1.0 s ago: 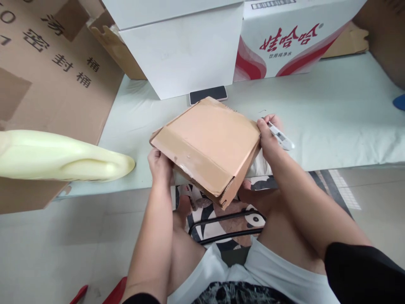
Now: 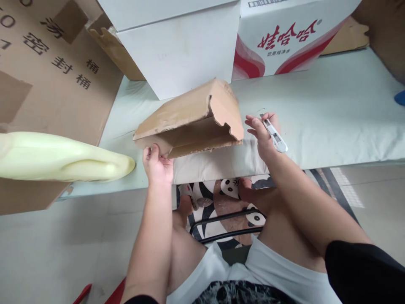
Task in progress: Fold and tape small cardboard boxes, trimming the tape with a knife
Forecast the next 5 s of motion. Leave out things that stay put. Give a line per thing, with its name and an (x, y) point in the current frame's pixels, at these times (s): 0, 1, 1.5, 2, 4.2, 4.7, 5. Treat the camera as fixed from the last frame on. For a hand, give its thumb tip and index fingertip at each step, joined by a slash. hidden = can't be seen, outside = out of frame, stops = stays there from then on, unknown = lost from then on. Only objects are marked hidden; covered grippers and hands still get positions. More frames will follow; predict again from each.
small brown cardboard box: (192, 122) (222, 178) (218, 170) (213, 161) hidden hidden hidden
white utility knife: (274, 134) hidden hidden (280, 133) (354, 58) (136, 78) (104, 21)
left hand: (158, 142)/(153, 147) (171, 147)/(175, 145) unknown

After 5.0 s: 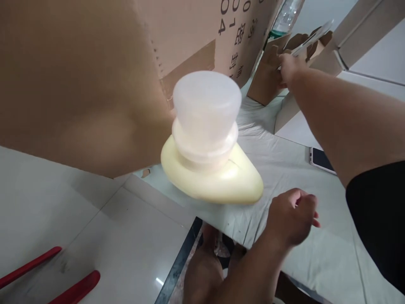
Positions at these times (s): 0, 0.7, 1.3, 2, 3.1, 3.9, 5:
small brown cardboard box: (271, 72) (362, 232) outside outside outside outside outside
left hand: (312, 200)/(315, 209) (276, 193)/(273, 189) outside/(368, 191) (391, 234)/(364, 198) (368, 247)/(330, 244) outside outside

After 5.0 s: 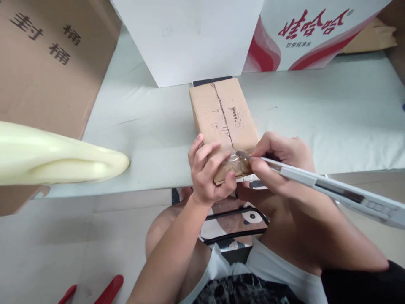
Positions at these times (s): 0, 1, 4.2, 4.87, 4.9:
small brown cardboard box: (223, 127) (235, 123) (202, 150) (211, 146) (213, 146)
white utility knife: (326, 187) (351, 156) (302, 132) (291, 140) (304, 134)
left hand: (234, 171)/(231, 155) (238, 171)/(219, 139) (144, 134)/(165, 133) (153, 131)/(171, 132) (153, 131)/(172, 132)
right hand: (253, 161)/(259, 166) (292, 148)/(297, 155) (276, 122)/(286, 118) (267, 125)/(283, 122) (275, 121)/(288, 121)

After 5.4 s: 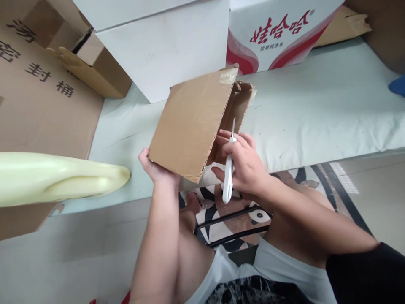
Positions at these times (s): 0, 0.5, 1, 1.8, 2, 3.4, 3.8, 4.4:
small brown cardboard box: (199, 122) (189, 156) (204, 165) outside outside stops
small brown cardboard box: (98, 66) (98, 66) (98, 66) (98, 66) (98, 66) (82, 78) (114, 123) (207, 125)
white utility knife: (229, 167) (290, 154) (289, 127) outside outside (87, 68) (162, 103) (303, 184)
left hand: (145, 147)/(159, 142) (135, 154)/(160, 149) (127, 147)/(154, 136) (145, 139)/(164, 137) (144, 135)/(163, 134) (100, 161)/(123, 158) (94, 174)/(112, 174) (182, 139)/(179, 110)
right hand: (214, 171)/(223, 161) (259, 134)/(271, 135) (254, 137)/(250, 140) outside outside (71, 79)/(89, 84) (137, 106)/(146, 118) (283, 202)/(234, 174)

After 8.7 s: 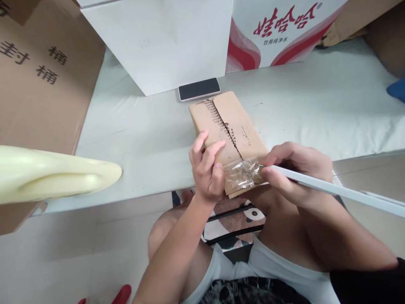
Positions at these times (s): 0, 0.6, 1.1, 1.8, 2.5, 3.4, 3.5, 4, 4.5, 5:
small brown cardboard box: (228, 142) (228, 144) (228, 143) (228, 143) (228, 143) (229, 144) (229, 144) (232, 145) (233, 144) (238, 143)
white utility knife: (335, 190) (331, 194) (330, 188) (330, 173) (329, 160) (329, 159) (329, 158) (337, 155) (350, 146) (339, 133)
right hand: (255, 168)/(265, 173) (259, 162)/(257, 172) (262, 162)/(261, 174) (264, 160)/(264, 173) (264, 161)/(266, 175) (265, 169)/(267, 180) (266, 169)/(268, 180) (269, 170)/(271, 181) (276, 169)/(276, 180) (306, 112)/(296, 132)

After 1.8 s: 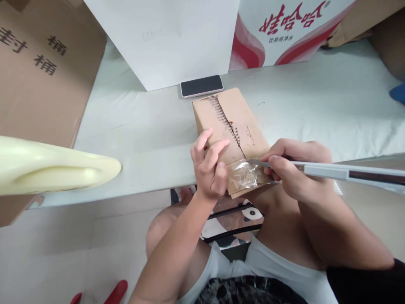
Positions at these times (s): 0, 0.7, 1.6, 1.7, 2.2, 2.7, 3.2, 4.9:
small brown cardboard box: (231, 140) (231, 141) (232, 141) (232, 141) (235, 142) (236, 141) (241, 141) (213, 197)
white utility knife: (335, 172) (335, 159) (334, 158) (335, 157) (344, 153) (357, 145) (345, 133) (285, 173)
left hand: (223, 164)/(228, 143) (222, 164)/(228, 144) (222, 165)/(229, 143) (223, 165)/(229, 143) (220, 164)/(228, 143) (221, 162)/(228, 142) (217, 158)/(225, 137) unknown
right hand: (267, 158)/(267, 171) (267, 159)/(269, 173) (268, 167)/(270, 178) (269, 167)/(271, 178) (273, 168)/(274, 180) (279, 167)/(279, 178) (312, 111)/(300, 131) (258, 174)/(245, 162)

